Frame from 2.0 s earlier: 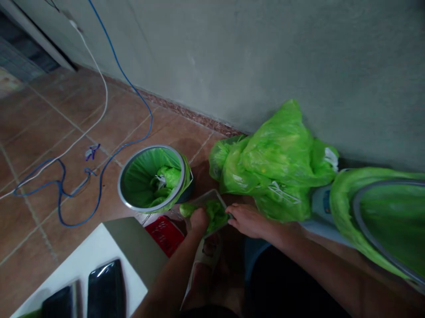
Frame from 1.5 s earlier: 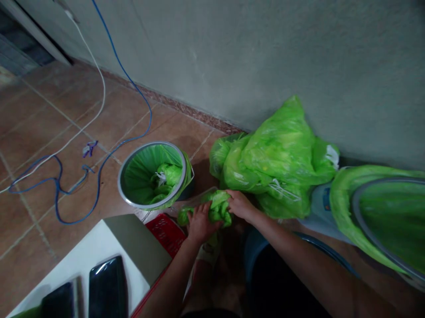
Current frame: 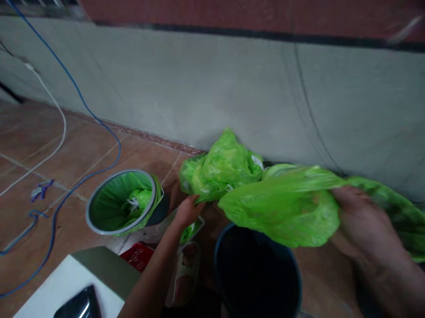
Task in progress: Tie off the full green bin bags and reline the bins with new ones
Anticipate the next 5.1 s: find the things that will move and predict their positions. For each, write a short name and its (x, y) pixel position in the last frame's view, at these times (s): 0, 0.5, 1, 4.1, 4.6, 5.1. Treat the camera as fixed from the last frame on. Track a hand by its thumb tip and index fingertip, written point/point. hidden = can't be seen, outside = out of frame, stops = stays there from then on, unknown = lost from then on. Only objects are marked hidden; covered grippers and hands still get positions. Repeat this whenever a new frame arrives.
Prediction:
green bin bag: (282, 208) outside outside hidden hidden outside
left hand: (204, 206)/(202, 196) outside outside unknown
right hand: (317, 185)/(315, 185) outside unknown

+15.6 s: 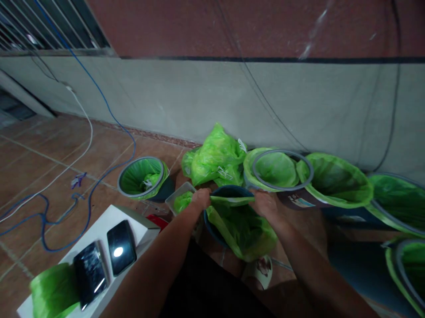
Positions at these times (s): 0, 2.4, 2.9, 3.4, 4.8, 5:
green bin bag: (240, 226) (233, 216) (234, 221) stops
left hand: (208, 201)/(211, 196) (203, 220)/(202, 217) unknown

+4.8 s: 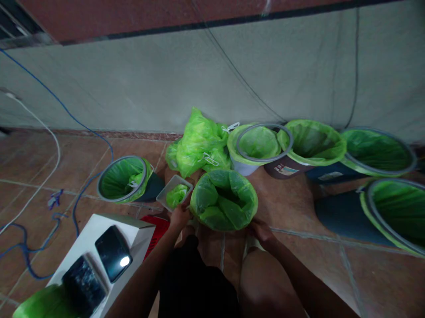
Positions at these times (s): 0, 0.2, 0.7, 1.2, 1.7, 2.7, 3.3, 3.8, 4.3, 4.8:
green bin bag: (224, 201) (227, 200) (221, 200) (221, 202) (225, 197) (225, 204) (238, 198) (238, 197) stops
dark blue bin: (224, 206) (224, 206) (224, 206) (224, 206) (224, 202) (224, 205) (237, 199) stops
left hand: (194, 210)/(192, 207) (204, 205)/(203, 198) (235, 218)/(235, 220) (236, 212)/(234, 211) (251, 221)/(243, 220) (230, 174)/(231, 172) (237, 160)/(234, 167) (237, 168)/(237, 169) stops
right hand: (247, 221)/(245, 221) (259, 212)/(253, 213) (256, 198)/(252, 203) (261, 196)/(256, 201) (253, 185)/(247, 188) unknown

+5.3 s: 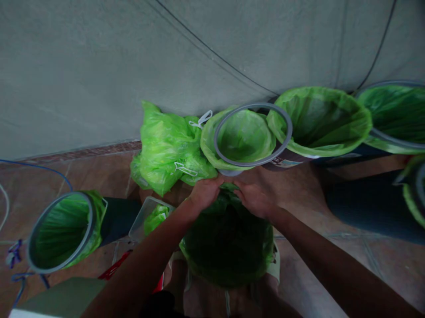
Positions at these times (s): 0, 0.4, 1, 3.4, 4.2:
left hand: (219, 191)/(224, 182) (201, 183)/(195, 167) (216, 185)/(220, 186) (194, 204)/(198, 194) (210, 191)/(213, 188)
right hand: (237, 191)/(233, 189) (257, 219)/(264, 208) (242, 193)/(236, 187) unknown

